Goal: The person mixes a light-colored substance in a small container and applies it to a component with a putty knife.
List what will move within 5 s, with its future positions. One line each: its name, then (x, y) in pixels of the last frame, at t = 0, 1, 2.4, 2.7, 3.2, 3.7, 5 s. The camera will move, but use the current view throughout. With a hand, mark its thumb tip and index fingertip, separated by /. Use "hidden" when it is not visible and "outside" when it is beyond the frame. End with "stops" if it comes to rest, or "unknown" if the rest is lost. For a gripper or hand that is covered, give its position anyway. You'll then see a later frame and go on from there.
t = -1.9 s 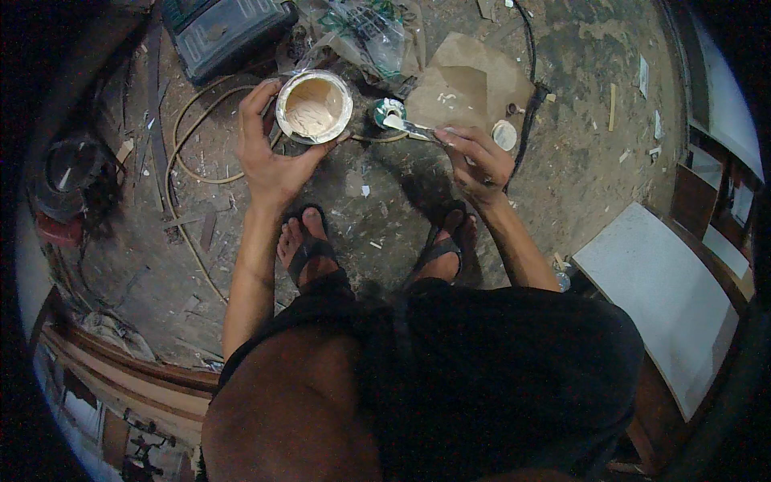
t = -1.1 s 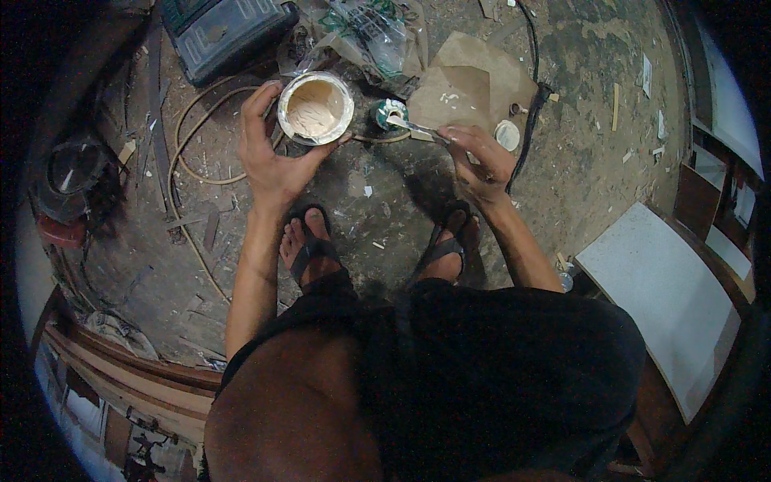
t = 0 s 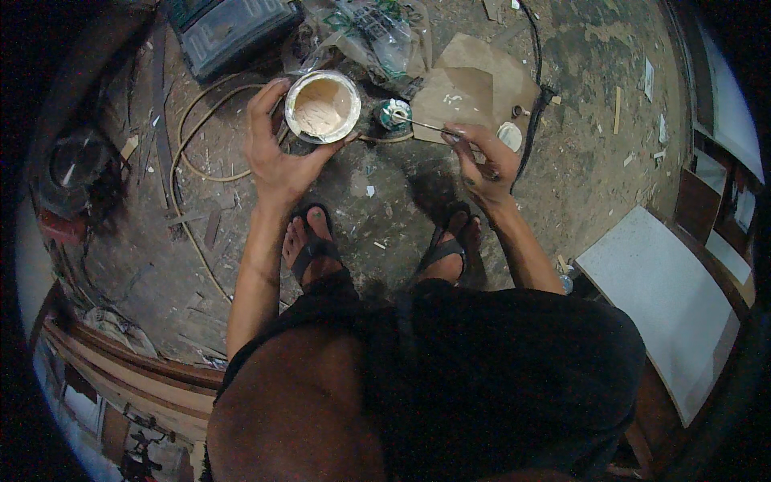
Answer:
right hand: (456, 140)/(451, 127) (453, 138)/(451, 126) (454, 140)/(456, 127) (451, 144)/(451, 130) (452, 142)/(452, 131) (456, 158)/(448, 138) (448, 152)/(443, 142)

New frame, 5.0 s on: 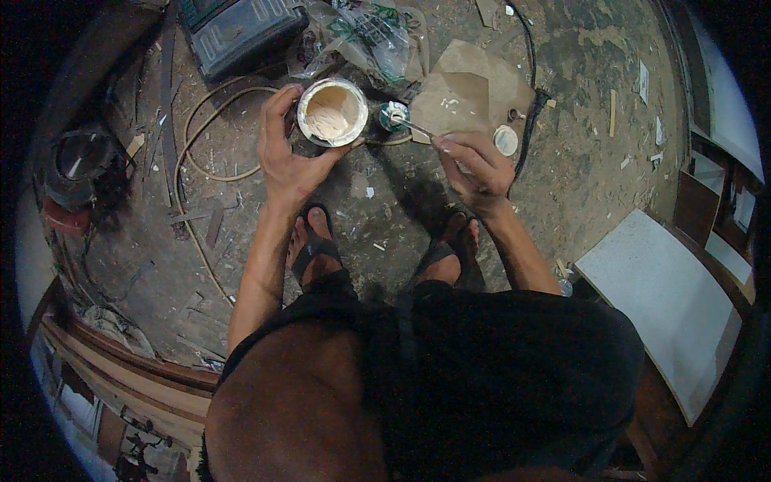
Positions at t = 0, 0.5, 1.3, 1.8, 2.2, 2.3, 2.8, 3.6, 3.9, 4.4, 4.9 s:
open can of light-colored putty: (331, 114) (344, 126) (353, 112) (355, 113) (353, 115) (347, 118) (373, 123) (411, 150) (413, 148) (411, 149) (389, 138)
narrow metal putty knife: (438, 139) (432, 145) (441, 145) (447, 141) (463, 131) (467, 131) (474, 151) (457, 162) (437, 172) (421, 166) (406, 160)
left hand: (349, 140)/(300, 89) (364, 146)/(312, 101) (382, 133)/(323, 96) (383, 134)/(324, 96) (380, 133)/(323, 97) (376, 135)/(319, 99) (390, 156)/(345, 85) (408, 182)/(402, 113) (411, 181)/(403, 111) (407, 189)/(400, 125) (383, 166)/(376, 110)
right hand: (444, 152)/(439, 142) (443, 162)/(434, 148) (448, 153)/(442, 141) (445, 147)/(445, 137) (460, 134)/(464, 127) (465, 131)/(469, 124) (490, 175)/(497, 155) (470, 193)/(470, 175) (450, 206)/(444, 184) (433, 204)/(425, 184) (422, 190)/(407, 170)

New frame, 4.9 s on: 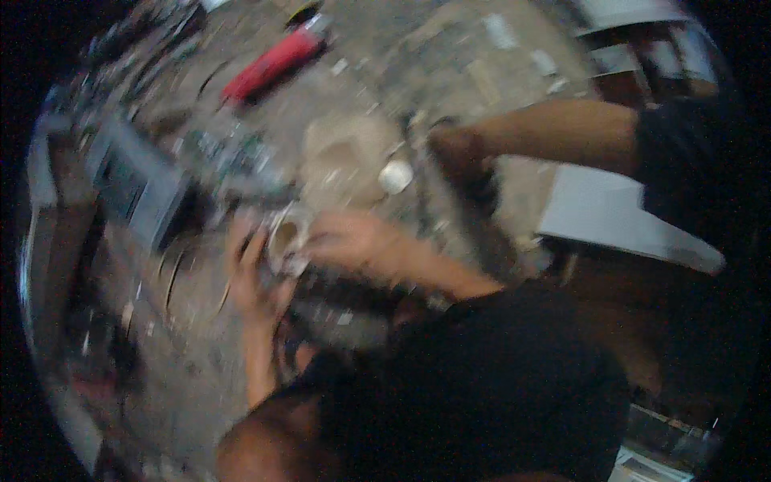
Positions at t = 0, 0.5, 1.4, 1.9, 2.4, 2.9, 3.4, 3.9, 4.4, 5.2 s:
open can of light-colored putty: (283, 240) (274, 245) (296, 242) (308, 246) (303, 238) (262, 245) (259, 250) (285, 262) (310, 263) (313, 256)
narrow metal putty knife: (295, 252) (284, 253) (311, 247) (325, 244) (350, 198) (352, 189) (329, 200) (327, 212) stops
left hand: (294, 260)/(261, 228) (289, 265)/(258, 232) (302, 266)/(286, 222) (305, 272)/(301, 225) (318, 258)/(276, 217) (290, 263)/(236, 232) (282, 264)/(235, 236) (302, 280)/(264, 238) (323, 281)/(293, 237) (327, 273)/(297, 232)
right hand: (326, 264)/(305, 257) (319, 269)/(287, 257) (332, 258)/(308, 249) (347, 246)/(325, 238) (357, 198)/(351, 190) (354, 193)/(352, 185) (336, 203)/(330, 196) (338, 216)/(327, 209) (341, 230)/(323, 221) (348, 226)/(323, 217)

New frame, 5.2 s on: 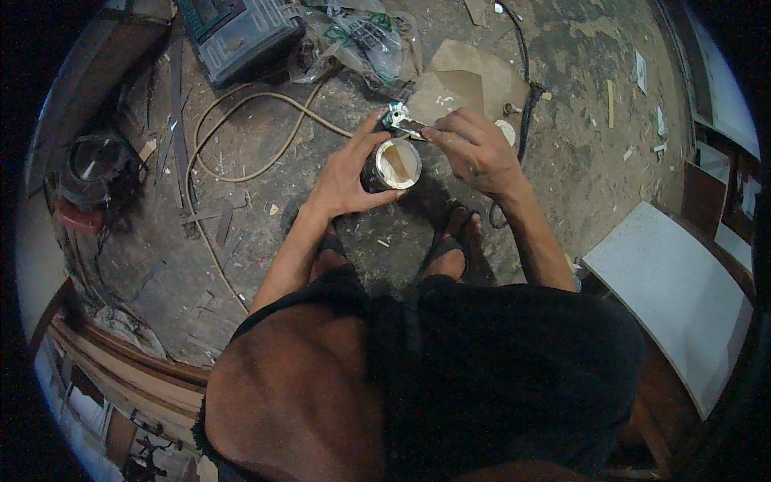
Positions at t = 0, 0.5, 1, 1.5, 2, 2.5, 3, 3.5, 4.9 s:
open can of light-colored putty: (390, 166) (391, 166) (392, 166) (391, 167) (392, 165) (393, 166) (393, 166) hidden (410, 162)
narrow metal putty knife: (428, 131) (449, 119) (454, 114) (452, 118) (444, 119) (440, 118) (441, 114) (451, 108) (430, 170)
right hand: (447, 155)/(429, 133) (460, 130)/(456, 113) (463, 119)/(451, 117) (459, 123)/(451, 110) (443, 119)/(440, 111) (440, 117)/(437, 109) (442, 113)/(439, 106) (451, 109)/(449, 101) (455, 205)/(447, 179)

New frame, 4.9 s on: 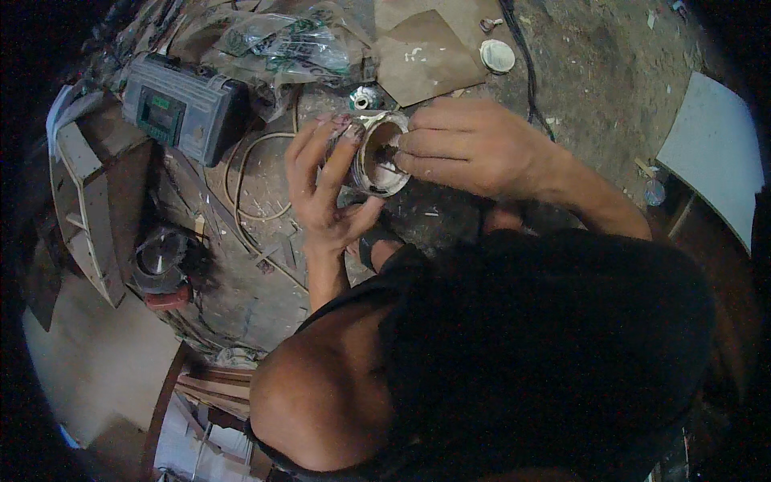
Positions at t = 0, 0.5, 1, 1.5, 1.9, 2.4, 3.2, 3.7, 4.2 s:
open can of light-colored putty: (373, 152) (371, 147) (379, 147) (380, 146) (382, 147) (377, 147) (394, 147) stops
narrow metal putty knife: (390, 153) (384, 157) (394, 149) (390, 159) (412, 123) (437, 85) (416, 91) (407, 100) (420, 83)
left hand: (387, 183)/(355, 133) (380, 180)/(359, 126) (384, 176)/(364, 127) (385, 175)/(377, 126) (379, 176)/(387, 129) (392, 173)/(346, 127) (407, 168)/(376, 120) stops
right hand: (439, 173)/(410, 154) (423, 169)/(396, 154) (432, 157)/(408, 143) (423, 166)/(398, 157) (433, 153)/(407, 147) (442, 88)/(438, 77) (434, 95)/(417, 86) (432, 107)/(407, 100) (428, 90)/(425, 78)

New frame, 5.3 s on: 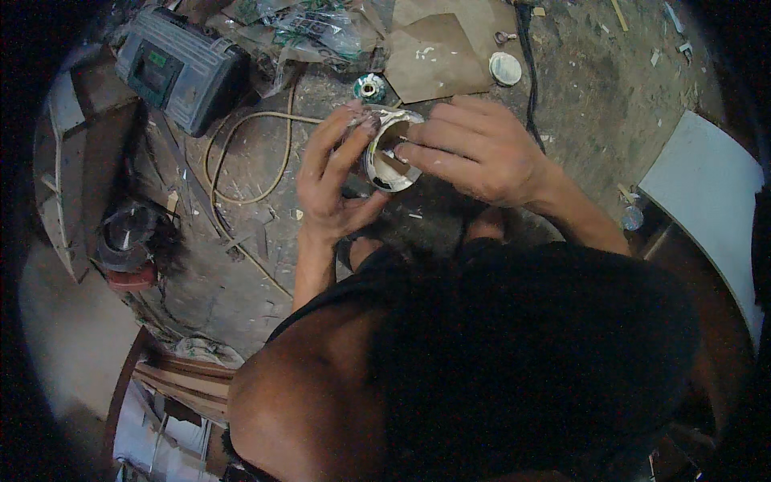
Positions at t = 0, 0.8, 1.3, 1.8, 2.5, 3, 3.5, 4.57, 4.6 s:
narrow metal putty knife: (399, 152) (430, 120) (410, 126) (411, 105) (433, 140) (429, 151) (431, 150) (416, 151) (415, 151)
left hand: (393, 180)/(373, 125) (386, 170)/(368, 112) (379, 172)/(372, 116) (385, 165)/(365, 114) (387, 161)/(373, 123) (396, 169)/(398, 142) (399, 169)/(396, 140) (412, 174)/(381, 134) (412, 174)/(380, 133)
right hand: (438, 168)/(405, 148) (446, 133)/(424, 113) (438, 142)/(412, 118) (433, 137)/(409, 114) (433, 160)/(422, 134) (460, 156)/(443, 141) (452, 157)/(435, 141) (445, 161)/(422, 147) (444, 162)/(422, 147)

